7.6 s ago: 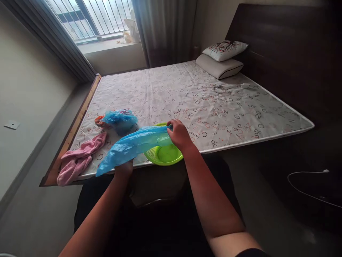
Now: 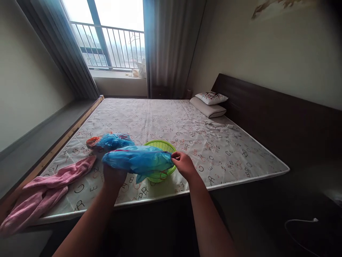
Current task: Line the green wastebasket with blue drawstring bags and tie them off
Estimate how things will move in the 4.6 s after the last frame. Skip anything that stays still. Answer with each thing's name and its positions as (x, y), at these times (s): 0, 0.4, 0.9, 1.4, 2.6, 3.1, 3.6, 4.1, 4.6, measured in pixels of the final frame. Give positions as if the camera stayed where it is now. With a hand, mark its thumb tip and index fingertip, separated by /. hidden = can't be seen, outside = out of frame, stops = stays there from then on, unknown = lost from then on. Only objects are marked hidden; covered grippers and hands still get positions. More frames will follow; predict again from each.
blue drawstring bag: (139, 159) (153, 158) (160, 147) (157, 154) (152, 157) (152, 161) (155, 159) (162, 162) (157, 166)
left hand: (131, 158)/(126, 154) (130, 151)/(128, 145) (153, 161)/(125, 144) (140, 153)/(131, 146) (123, 155)/(129, 154) unknown
right hand: (171, 158)/(170, 158) (176, 151)/(178, 143) (191, 143)/(193, 142) (183, 147)/(183, 147) (187, 150)/(190, 147) (173, 163)/(176, 159) (190, 148)/(186, 153) (191, 150)/(185, 152) (178, 160)/(179, 162)

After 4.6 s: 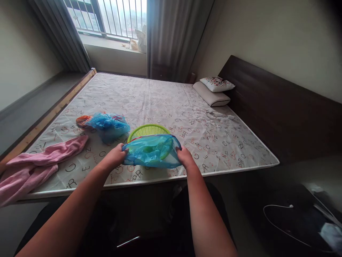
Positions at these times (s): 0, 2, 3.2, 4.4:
blue drawstring bag: (152, 151) (147, 166) (144, 174) (149, 176)
green plastic wastebasket: (150, 143) (147, 163) (144, 172) (149, 173)
right hand: (174, 147)/(176, 149) (175, 141)/(175, 148) (169, 145)/(169, 141) (168, 146)/(166, 151)

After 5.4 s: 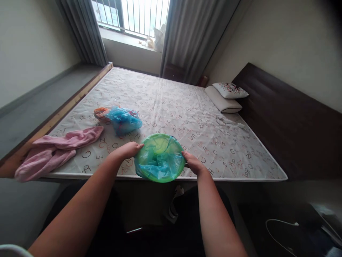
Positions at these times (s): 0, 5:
clear bag of orange scraps: (102, 114) (108, 107)
left hand: (146, 146)/(137, 155) (111, 125)/(108, 125)
right hand: (181, 150)/(179, 154) (199, 176)/(196, 178)

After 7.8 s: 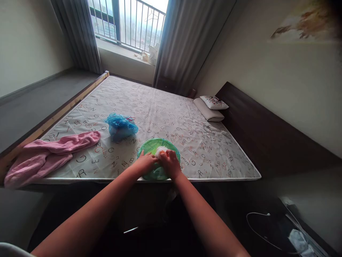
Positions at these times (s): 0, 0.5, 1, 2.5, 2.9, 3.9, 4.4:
blue drawstring bag: (158, 161) (161, 160) (161, 160) (159, 151) (162, 154) stops
green plastic wastebasket: (158, 159) (161, 160) (161, 158) (160, 150) (163, 153) stops
clear bag of orange scraps: (161, 151) hidden hidden (174, 149) stops
left hand: (155, 167)/(159, 163) (149, 166)/(150, 150) (148, 161)/(150, 150) (135, 143)/(134, 144) (139, 147)/(137, 146) (136, 146)/(135, 145) (146, 146)/(140, 145)

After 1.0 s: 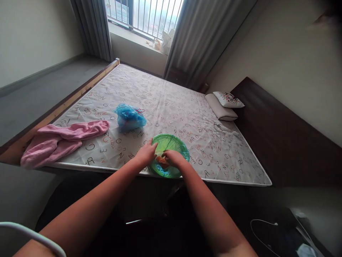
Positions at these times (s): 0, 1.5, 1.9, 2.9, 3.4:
blue drawstring bag: (169, 157) (168, 147) (170, 150) stops
green plastic wastebasket: (169, 155) (168, 146) (171, 149) stops
left hand: (155, 157)/(157, 145) (143, 137)/(142, 137) (147, 141)/(145, 140) (144, 139)/(143, 138) (154, 141)/(149, 139)

